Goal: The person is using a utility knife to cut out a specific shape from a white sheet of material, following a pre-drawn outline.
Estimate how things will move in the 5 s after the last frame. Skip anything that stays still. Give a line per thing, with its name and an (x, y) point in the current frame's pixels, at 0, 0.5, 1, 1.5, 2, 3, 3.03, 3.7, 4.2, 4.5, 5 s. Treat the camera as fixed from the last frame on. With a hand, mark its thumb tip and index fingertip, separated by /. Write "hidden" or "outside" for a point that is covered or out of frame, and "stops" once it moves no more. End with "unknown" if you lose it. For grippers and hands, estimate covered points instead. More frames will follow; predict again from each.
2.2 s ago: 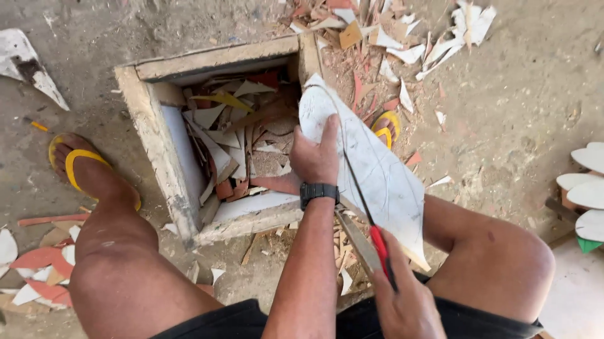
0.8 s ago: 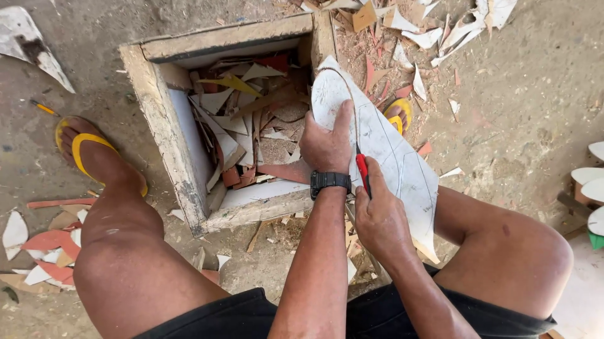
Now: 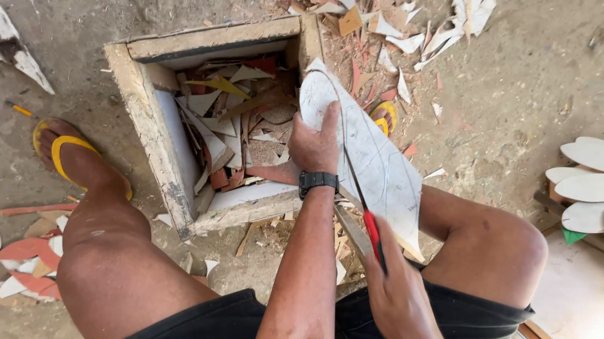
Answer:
red-handled hand saw: (369, 219) (351, 179) (355, 192) (353, 190) (351, 184) (346, 180) (345, 179) (347, 185) (357, 212) (350, 198) (346, 201)
white sheet with drawn outlines: (374, 162) (373, 161) (375, 162) (375, 159) (376, 161) (372, 162) (370, 161) (373, 164) (374, 164) (373, 165) (377, 180)
white oval cut-out piece: (321, 113) (320, 113) (321, 114) (321, 112) (322, 114) (320, 114) (317, 113) (319, 115) (317, 114) (319, 115) (334, 136)
left hand: (334, 104)/(319, 116) (337, 103)/(319, 120) (334, 104)/(319, 116) (335, 105)/(320, 118) (335, 106)/(320, 118) (333, 104)/(318, 119) (333, 105)/(318, 119) (336, 103)/(319, 121) (333, 104)/(317, 116) (335, 104)/(321, 118) (352, 141)/(336, 143)
right hand: (368, 252)/(375, 213) (350, 205)/(355, 173) (356, 222)/(362, 189) (351, 214)/(357, 181) (351, 209)/(353, 176) (345, 203)/(350, 170) (346, 204)/(351, 171) (345, 209)/(350, 175) (356, 240)/(361, 204) (349, 224)/(355, 189) (348, 228)/(352, 191)

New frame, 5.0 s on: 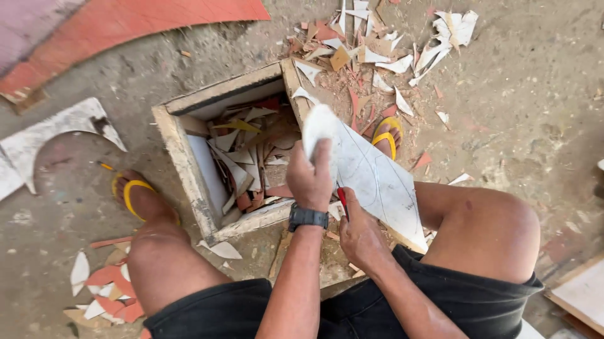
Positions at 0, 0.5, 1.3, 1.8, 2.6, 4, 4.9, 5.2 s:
red-handled hand saw: (342, 196) (343, 197) (347, 201) (344, 202) (347, 194) (383, 167) (374, 163) (367, 169)
white sheet with drawn outlines: (371, 176) (375, 177) (375, 177) (375, 177) (375, 177) (313, 177) (288, 189) (279, 202)
white oval cut-out piece: (321, 141) (288, 191) (104, 313) (139, 317) (139, 317) hidden hidden hidden
left hand: (330, 140)/(321, 145) (298, 192)/(281, 185) (93, 338)/outside (196, 271)/(182, 257) (357, 216)/(353, 215) (284, 176)/(270, 171) (263, 188)/(247, 189) (301, 154)/(292, 144)
right hand: (345, 218)/(347, 187) (340, 224)/(342, 191) (347, 222)/(347, 197) (337, 226)/(346, 194) (351, 220)/(351, 189) (379, 201)/(387, 170) (374, 194)/(383, 167) (368, 197)/(375, 169)

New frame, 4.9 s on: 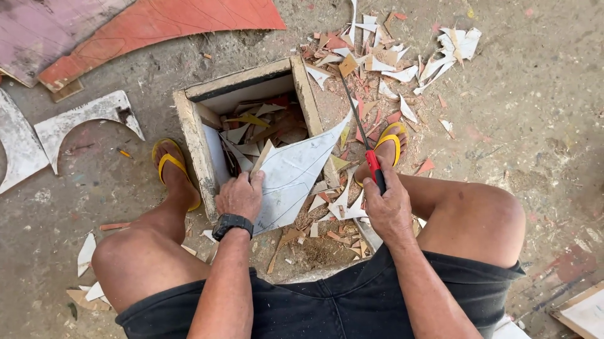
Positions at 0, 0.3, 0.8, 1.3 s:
red-handled hand saw: (368, 150) (361, 156) (356, 163) (352, 182)
white sheet with drawn outlines: (288, 177) (277, 186) (258, 194) (264, 199)
left hand: (263, 173)/(249, 176) (301, 141)/(293, 133) (321, 156)/(303, 160) (325, 150)/(317, 161)
right hand: (367, 178)/(377, 155) (361, 181)/(369, 157) (359, 190)/(366, 164) (356, 209)/(362, 185)

